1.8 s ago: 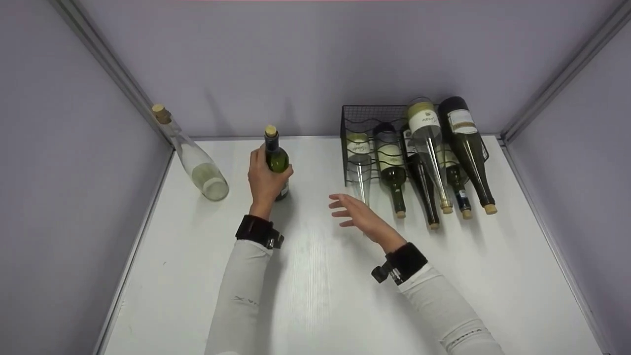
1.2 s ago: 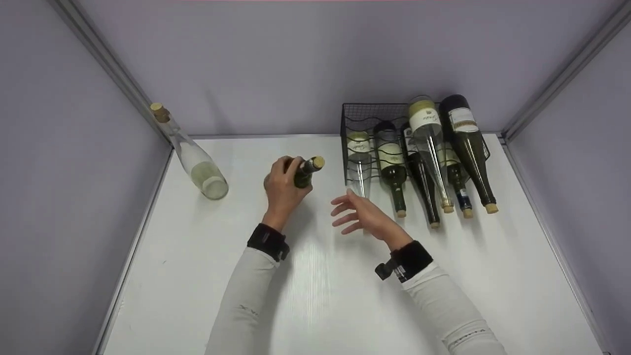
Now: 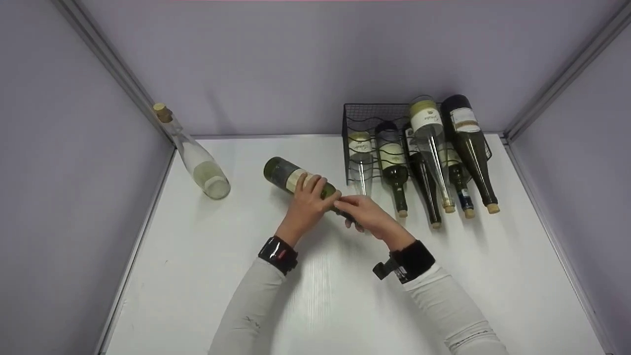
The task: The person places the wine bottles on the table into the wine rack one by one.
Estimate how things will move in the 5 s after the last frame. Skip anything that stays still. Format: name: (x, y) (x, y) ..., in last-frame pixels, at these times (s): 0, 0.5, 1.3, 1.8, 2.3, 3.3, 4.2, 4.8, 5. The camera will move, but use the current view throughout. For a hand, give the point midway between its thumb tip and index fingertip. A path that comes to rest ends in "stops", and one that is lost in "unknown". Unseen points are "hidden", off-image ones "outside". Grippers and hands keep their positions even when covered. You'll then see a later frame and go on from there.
green wine bottle with gray and cream label: (310, 186) (309, 187) (330, 171) (343, 164) (365, 156) (398, 149) (404, 147) (401, 141) (402, 141)
left hand: (333, 199) (335, 200) (332, 196) (344, 206) (353, 209) (363, 207) stops
right hand: (332, 203) (334, 210) (353, 204) (363, 201) (380, 193) (403, 182) (404, 178) (403, 169) (404, 170)

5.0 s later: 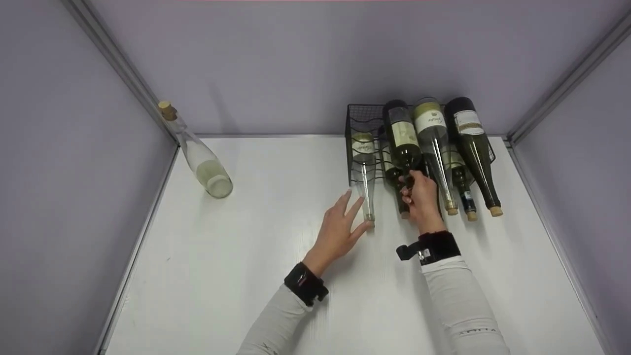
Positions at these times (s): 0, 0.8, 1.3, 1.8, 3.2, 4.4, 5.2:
right hand: (407, 172) (404, 173) (404, 172) (405, 171) (388, 179) (346, 204) (334, 206)

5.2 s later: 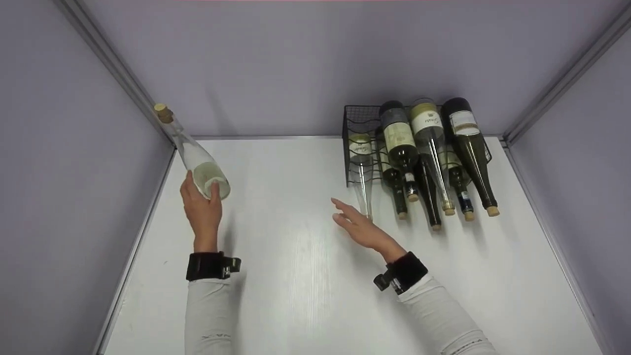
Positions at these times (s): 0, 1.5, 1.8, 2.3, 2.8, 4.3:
clear wine bottle with white and gold label: (198, 160) (200, 161) (208, 165) (229, 169) (255, 181) (279, 191)
left hand: (200, 176) (198, 152) (210, 156) (237, 164) (269, 180) (300, 199)
right hand: (331, 207) (317, 203) (316, 202) (317, 203) (319, 200) (313, 214)

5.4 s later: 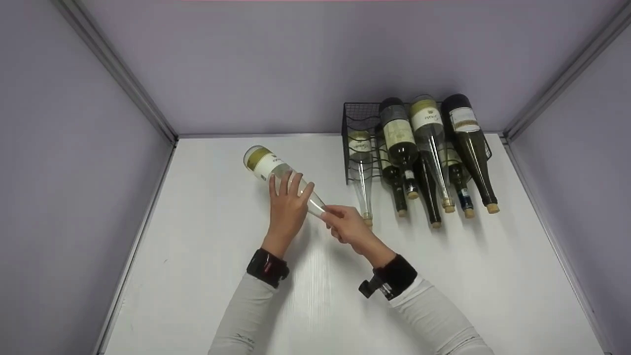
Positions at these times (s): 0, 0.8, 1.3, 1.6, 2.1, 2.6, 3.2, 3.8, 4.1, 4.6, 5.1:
clear wine bottle with white and gold label: (289, 182) (317, 168) (336, 154) (349, 149) (370, 144) (368, 146) stops
left hand: (305, 191) (312, 195) (317, 200) (320, 202) (323, 201) (334, 201) (337, 204) (336, 205) stops
right hand: (318, 212) (339, 208) (356, 202) (364, 198) (374, 190) (372, 187) (371, 186) (369, 179) stops

